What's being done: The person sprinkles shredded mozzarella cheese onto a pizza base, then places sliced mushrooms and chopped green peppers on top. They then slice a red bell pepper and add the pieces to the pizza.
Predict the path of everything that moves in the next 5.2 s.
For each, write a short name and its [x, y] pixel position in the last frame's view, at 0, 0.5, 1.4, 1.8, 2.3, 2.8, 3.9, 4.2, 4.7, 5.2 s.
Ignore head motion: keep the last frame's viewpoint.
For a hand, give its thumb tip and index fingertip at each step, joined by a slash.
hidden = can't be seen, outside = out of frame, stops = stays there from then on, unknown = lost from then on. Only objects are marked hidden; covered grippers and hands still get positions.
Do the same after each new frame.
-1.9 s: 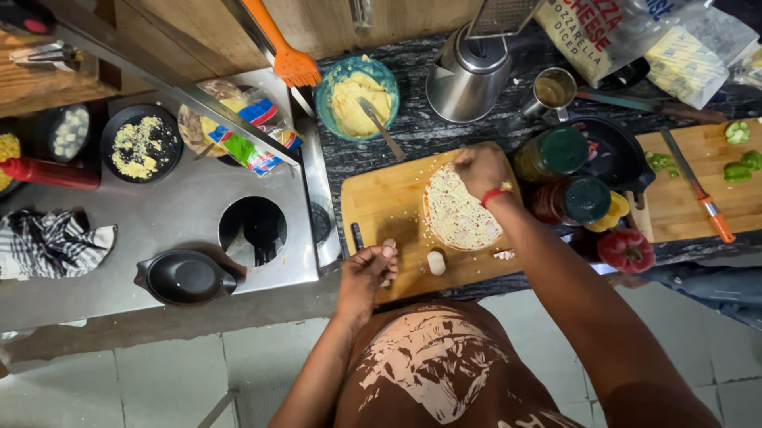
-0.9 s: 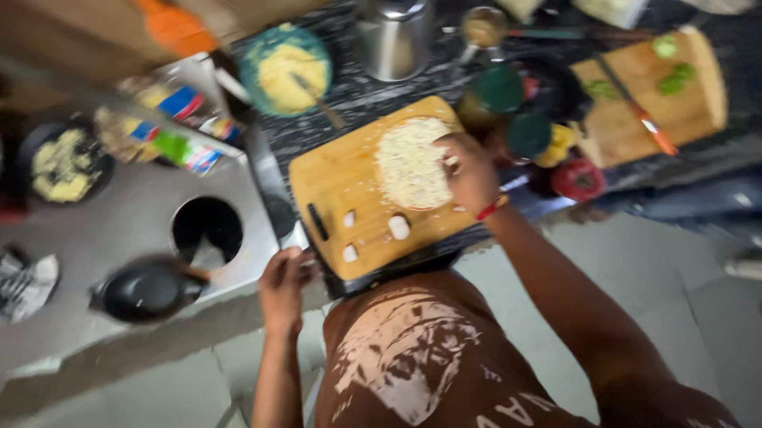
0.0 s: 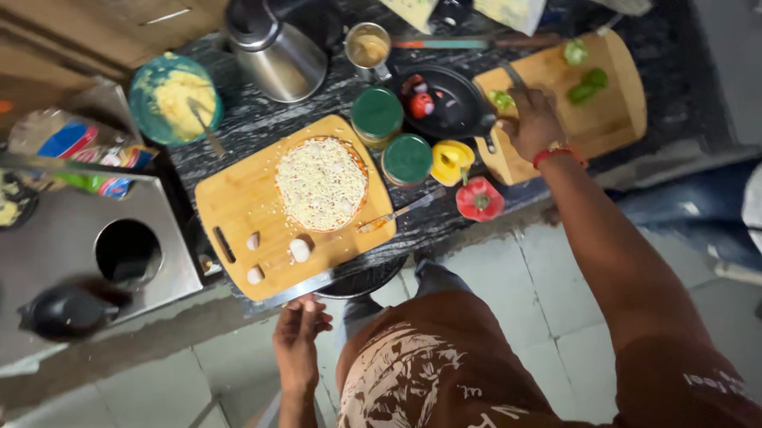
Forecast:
chopped green pepper pieces: [501, 101] [535, 91] [358, 246] [294, 275] [286, 281] [277, 284] [294, 283] [297, 287] [273, 287] [245, 288]
left hand: [310, 306]/[315, 302] [350, 301]/[357, 298] [361, 215]/[394, 218] [340, 231]/[363, 227] [336, 233]/[354, 225] [326, 240]/[346, 229] [343, 245]/[357, 237] [348, 247]/[356, 236] [345, 240]/[347, 234] [286, 231]/[323, 223]
right hand: [507, 120]/[512, 89] [518, 115]/[515, 100] [392, 238]/[386, 228] [366, 243]/[349, 234] [379, 213]/[373, 207] [385, 157]/[380, 145] [356, 255]/[354, 245] [353, 258]/[351, 248] [357, 240]/[349, 230] [348, 152]/[346, 143]

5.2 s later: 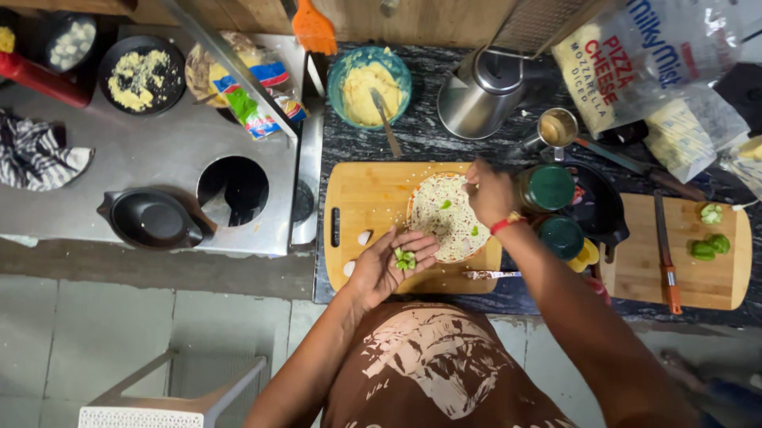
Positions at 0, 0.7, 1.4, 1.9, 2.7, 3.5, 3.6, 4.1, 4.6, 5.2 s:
chopped green pepper pieces: [405, 259] [423, 258] [437, 250] [409, 256] [411, 271] [394, 270] [395, 269] [402, 268] [385, 268] [392, 260]
left hand: [390, 225]/[423, 234] [415, 226]/[445, 232] [427, 245]/[431, 245] [397, 227]/[424, 233] [406, 254]/[423, 252] [389, 245]/[410, 253] [386, 243]/[414, 250] [395, 247]/[421, 246] [381, 244]/[404, 248] [376, 233]/[412, 235]
right hand: [464, 184]/[469, 177] [432, 257]/[432, 245] [441, 257]/[437, 244] [477, 203]/[475, 194] [418, 283]/[416, 270] [455, 244]/[458, 234] [455, 237]/[464, 221] [422, 272]/[416, 259] [440, 238]/[438, 234] [405, 274]/[399, 259]

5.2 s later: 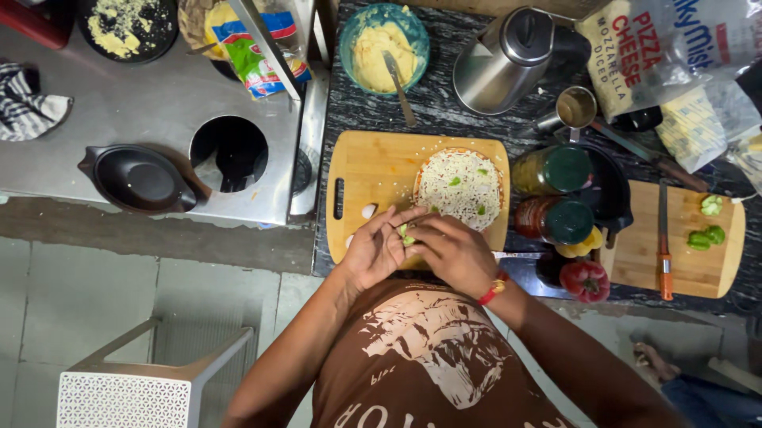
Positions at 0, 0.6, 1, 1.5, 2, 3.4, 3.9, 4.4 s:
chopped green pepper pieces: [405, 234] [389, 235] [390, 232] [397, 247] [390, 238] [454, 186] stops
left hand: [391, 205]/[426, 209] [387, 217]/[406, 217] [380, 208]/[408, 208] [398, 227]/[422, 231] [374, 203]/[414, 212] [416, 271]/[418, 268] [396, 264]/[394, 251] [354, 261]/[355, 264]
right hand: [419, 249]/[414, 233] [441, 189]/[438, 187] [440, 187]/[437, 185] [426, 241]/[429, 234] [482, 176]/[479, 172] [424, 281]/[427, 272] [461, 204]/[463, 202] [516, 254]/[523, 238]

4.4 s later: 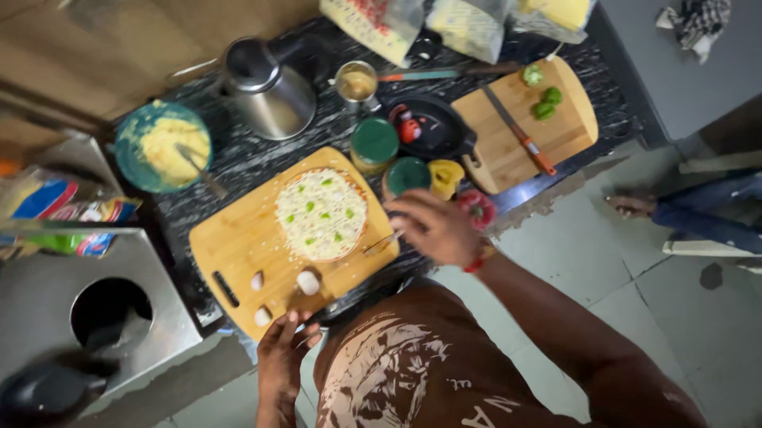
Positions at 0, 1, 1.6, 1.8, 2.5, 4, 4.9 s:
red bell pepper: [475, 209] [475, 209] [507, 185] [522, 173] [564, 142] [550, 140] [547, 135]
knife with orange handle: [519, 131] [519, 131] [539, 110] [557, 111] [605, 138] [585, 118] [570, 117]
left hand: [291, 316]/[298, 316] [374, 301]/[366, 292] [497, 215]/[461, 184] [507, 199]/[474, 171] [531, 180]/[516, 143] [516, 187]/[516, 149] [515, 181]/[512, 146]
right hand: [399, 223]/[393, 207] [492, 231]/[490, 194] [533, 153]/[545, 135] [539, 153]/[539, 141] [550, 187]/[547, 186] [538, 173]/[538, 175] [525, 168]/[524, 163]

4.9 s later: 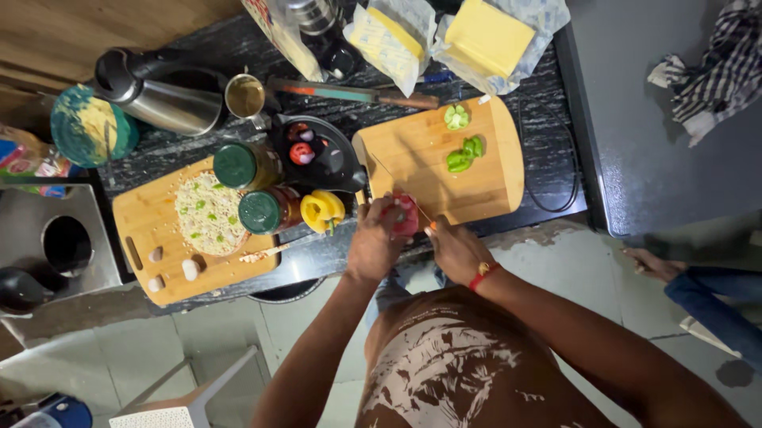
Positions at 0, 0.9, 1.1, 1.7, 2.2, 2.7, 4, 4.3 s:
red bell pepper: [401, 215] [400, 215] [402, 214] [401, 212] [398, 212] [399, 207] [403, 160] [419, 158]
knife with orange handle: [416, 207] [424, 218] [423, 215] [420, 214] [419, 208] [418, 205] [469, 251] [497, 260]
left hand: [403, 241]/[403, 205] [404, 238]/[399, 202] [405, 240]/[402, 205] [406, 239]/[398, 200] [407, 240]/[398, 201] [405, 237]/[397, 198] [412, 184]/[393, 167] [409, 182]/[402, 173]
right hand: [427, 228]/[433, 220] [434, 231]/[439, 226] [436, 234]/[440, 227] [432, 236]/[435, 233] [429, 229]/[434, 229] [430, 226]/[427, 211] [483, 273]/[486, 267] [509, 288]/[513, 285]

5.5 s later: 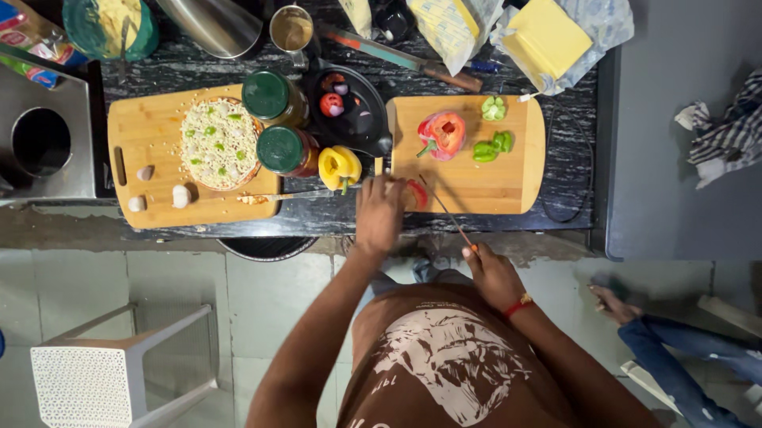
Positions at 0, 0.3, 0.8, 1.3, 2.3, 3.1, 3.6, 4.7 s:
knife with orange handle: [454, 221] [447, 226] [442, 219] [440, 213] [485, 238] [475, 234] [464, 245] [490, 192]
left hand: [400, 202]/[403, 184] [409, 197]/[416, 194] [408, 194]/[411, 194] [410, 196]/[409, 194] [409, 189]/[410, 184] [403, 205]/[408, 194] [403, 206]/[404, 204] [392, 198]/[402, 192]
right hand: [466, 250]/[474, 254] [458, 247]/[467, 247] [453, 240]/[464, 239] [454, 240]/[464, 231] [496, 260]/[508, 256] [484, 253]/[494, 250] [471, 262]/[480, 258] [496, 225]/[505, 221]

